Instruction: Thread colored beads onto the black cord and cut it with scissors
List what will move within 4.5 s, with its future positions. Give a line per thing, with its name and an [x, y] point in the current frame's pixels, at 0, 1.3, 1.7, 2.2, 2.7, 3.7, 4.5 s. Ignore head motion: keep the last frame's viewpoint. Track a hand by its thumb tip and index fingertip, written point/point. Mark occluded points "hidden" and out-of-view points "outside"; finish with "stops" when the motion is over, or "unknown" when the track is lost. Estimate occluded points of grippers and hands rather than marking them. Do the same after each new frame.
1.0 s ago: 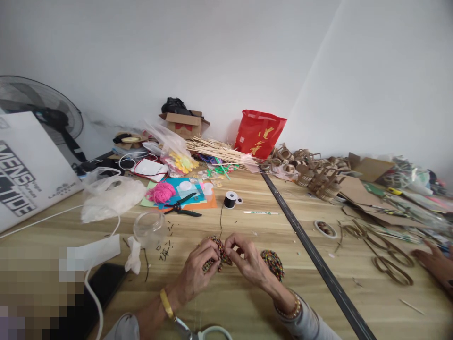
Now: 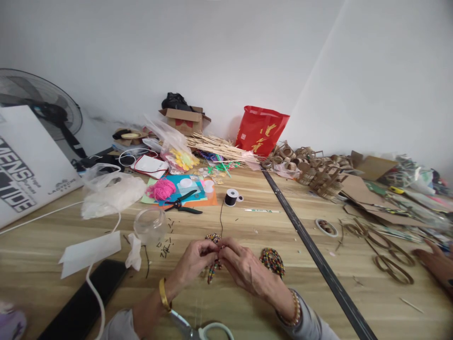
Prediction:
black cord strung with colored beads: [214, 263] [218, 258] [221, 256] [221, 257] [223, 257] [221, 258] [217, 263]
left hand: [223, 255]/[223, 257] [217, 251]/[222, 257] [218, 255]/[222, 258] [217, 260]/[223, 260] [220, 265]/[224, 266] [217, 252]/[219, 258] [224, 253]/[217, 255]
right hand: [223, 259]/[216, 263] [222, 255]/[221, 261] [221, 248]/[224, 258] [221, 250]/[222, 262] [220, 252]/[225, 264] [224, 247]/[223, 251] [222, 257]/[221, 255]

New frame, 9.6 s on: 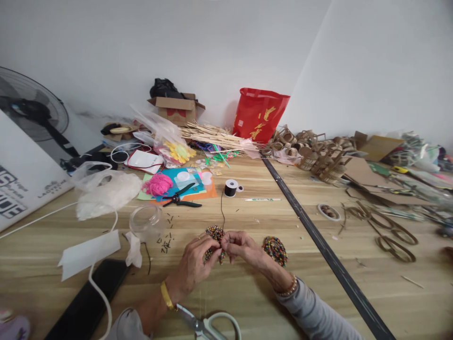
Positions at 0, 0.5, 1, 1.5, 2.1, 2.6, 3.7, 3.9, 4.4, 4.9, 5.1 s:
left hand: [219, 249]/[220, 253] [217, 247]/[218, 256] [217, 248]/[218, 257] [216, 246]/[215, 253] [222, 250]/[219, 249] [217, 250]/[218, 250] [219, 244]/[214, 242] [219, 245]/[214, 242] [218, 248]/[213, 239] [216, 253]/[220, 233] [219, 257]/[221, 231]
right hand: [221, 245]/[223, 251] [222, 246]/[222, 249] [228, 249]/[227, 254] [228, 249]/[227, 254] [224, 250]/[223, 254] [225, 250]/[223, 258] [224, 250]/[225, 259] [224, 253]/[228, 264] [226, 254]/[230, 266] [227, 246]/[221, 247] [225, 251]/[215, 252]

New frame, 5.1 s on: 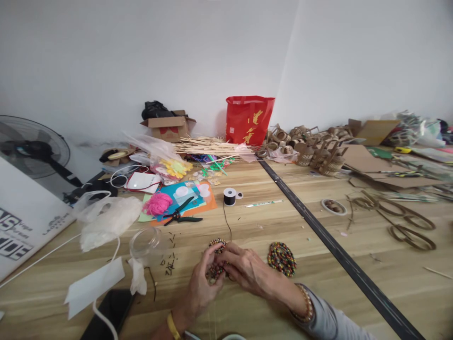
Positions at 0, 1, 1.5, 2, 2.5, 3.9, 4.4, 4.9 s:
black cord strung with colored beads: [217, 268] [226, 271] [225, 271] [226, 272] [226, 273] [223, 278] [218, 264] [221, 261]
left hand: [222, 274]/[221, 246] [226, 270]/[222, 254] [226, 269]/[226, 269] [227, 270]/[223, 274] [224, 265]/[225, 273] [224, 273]/[221, 276] [215, 256]/[213, 256] [213, 255]/[220, 243]
right hand: [226, 267]/[216, 270] [227, 266]/[222, 272] [224, 265]/[225, 271] [225, 266]/[226, 272] [227, 265]/[226, 272] [225, 267]/[226, 277] [223, 265]/[222, 262] [227, 257]/[223, 259]

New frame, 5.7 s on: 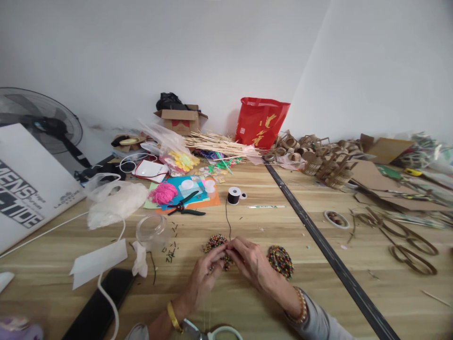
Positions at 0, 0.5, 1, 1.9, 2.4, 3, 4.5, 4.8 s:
black cord strung with colored beads: [225, 260] [225, 269] [222, 269] [205, 258] [202, 255] [209, 261] [210, 265] [211, 265]
white-handled scissors: [205, 335] [205, 335] [205, 335] hidden hidden [237, 269] [230, 277] [230, 277]
left hand: [225, 261]/[228, 245] [229, 268]/[227, 264] [227, 269]/[226, 270] [210, 254]/[210, 255] [205, 250]/[205, 251] [212, 258]/[212, 257] [215, 266]/[216, 267] [215, 265]/[217, 265]

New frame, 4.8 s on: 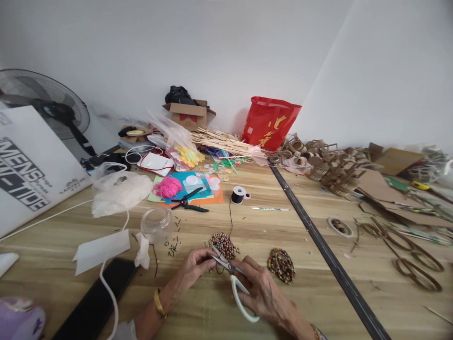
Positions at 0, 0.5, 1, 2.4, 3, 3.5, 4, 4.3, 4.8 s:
white-handled scissors: [234, 276] [234, 276] [236, 278] [242, 278] stops
left hand: [220, 263]/[221, 263] [219, 263]/[220, 261] [218, 264]/[218, 264] [213, 253]/[213, 251] stops
right hand: [239, 293]/[227, 267] [237, 293]/[226, 268] [234, 296]/[228, 270] [249, 296]/[233, 280] [252, 294]/[234, 280] [253, 292]/[235, 281] [256, 288]/[234, 278] stops

